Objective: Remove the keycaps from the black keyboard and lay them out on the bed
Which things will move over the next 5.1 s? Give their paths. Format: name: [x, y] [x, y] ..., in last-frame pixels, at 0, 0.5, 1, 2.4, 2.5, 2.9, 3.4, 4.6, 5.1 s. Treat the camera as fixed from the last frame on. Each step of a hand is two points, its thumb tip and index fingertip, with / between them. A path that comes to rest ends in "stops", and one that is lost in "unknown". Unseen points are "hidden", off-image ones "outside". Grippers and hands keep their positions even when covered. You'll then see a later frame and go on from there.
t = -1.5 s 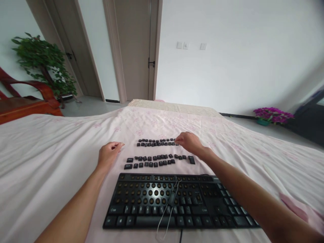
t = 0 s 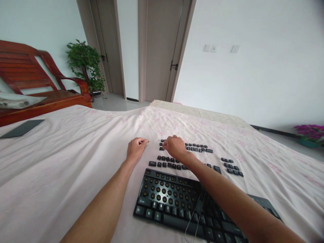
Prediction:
small black keycap: [159, 158] [159, 158] [160, 158] hidden hidden [167, 149] stops
small black keycap: [164, 159] [164, 159] hidden [164, 159] [164, 156] [170, 149] stops
small black keycap: [168, 159] [168, 159] [168, 159] [168, 159] [168, 159] [168, 159] [168, 159] [174, 150] [174, 150]
right hand: [165, 146]/[164, 148] [166, 145]/[166, 146] [160, 156]/[161, 156] [163, 158]/[164, 157] [165, 155]/[165, 155] [172, 147]/[172, 149] [173, 146]/[173, 148] [176, 148]/[176, 150] [180, 146]/[180, 150]

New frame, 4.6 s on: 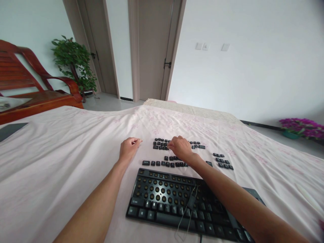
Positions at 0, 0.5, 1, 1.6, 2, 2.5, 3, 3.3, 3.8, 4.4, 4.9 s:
small black keycap: [166, 158] [166, 158] [166, 158] [172, 148] stops
small black keycap: [171, 159] [171, 159] [171, 159] [171, 159] [171, 159] [171, 159] [176, 148] stops
small black keycap: [175, 158] [175, 158] [175, 158] [175, 158] [175, 158] [175, 158] [175, 158] [175, 158] [175, 158] [181, 147] [179, 149]
right hand: [170, 146]/[170, 148] [173, 143]/[174, 147] [167, 157]/[168, 157] [174, 146]/[174, 148] [174, 145]/[174, 147] [173, 155]/[172, 155] [178, 146]/[178, 148] [177, 147]/[177, 148] [177, 151]/[176, 153] [182, 146]/[181, 147] [181, 146]/[180, 148]

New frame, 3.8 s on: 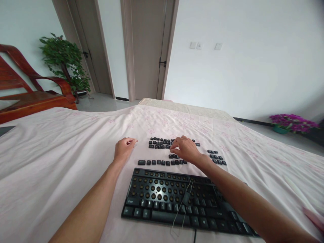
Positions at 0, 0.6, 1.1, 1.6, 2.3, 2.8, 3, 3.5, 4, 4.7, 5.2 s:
small black keycap: [171, 156] [176, 145] stops
small black keycap: [174, 156] [174, 156] [174, 156] [175, 157] [179, 146] stops
small black keycap: hidden [178, 156] [178, 156] [178, 156] [178, 156] [178, 156] [178, 156] [183, 146] stops
small black keycap: hidden [182, 156] [182, 156] [182, 156] [182, 156] [182, 156] [182, 156] [182, 156] [182, 156] [182, 157] [188, 147]
right hand: [172, 150]/[172, 151] [177, 144]/[176, 145] [176, 145]/[175, 146] [174, 156]/[174, 155] [180, 146]/[180, 146] [179, 146]/[178, 148] [178, 154]/[177, 154] [185, 145]/[184, 146] [183, 146]/[182, 147] [183, 157]/[182, 156] [189, 145]/[188, 145]

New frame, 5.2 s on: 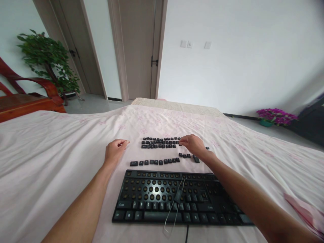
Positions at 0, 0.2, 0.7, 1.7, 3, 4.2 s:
small black keycap: [181, 155] [181, 155] [181, 155] [183, 146] stops
right hand: [181, 142]/[180, 143] [182, 143]/[180, 144] [180, 144]/[177, 144] [185, 143]/[185, 145] [185, 144]/[183, 145] [185, 148]/[184, 149]

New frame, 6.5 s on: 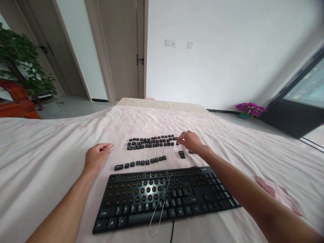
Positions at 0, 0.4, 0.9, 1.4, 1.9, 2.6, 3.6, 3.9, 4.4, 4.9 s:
large black Enter keycap: [182, 155] [182, 155] [182, 154] [183, 145] stops
small black keycap: hidden hidden hidden hidden [187, 143] [187, 143] [184, 137] stops
right hand: [180, 141]/[178, 142] [177, 141]/[175, 142] [181, 149]/[181, 147] [184, 143]/[183, 142] [184, 138]/[183, 138] [187, 143]/[187, 142] [191, 138]/[189, 138] [191, 142]/[189, 142] [189, 141]/[188, 141] [187, 141]/[188, 140]

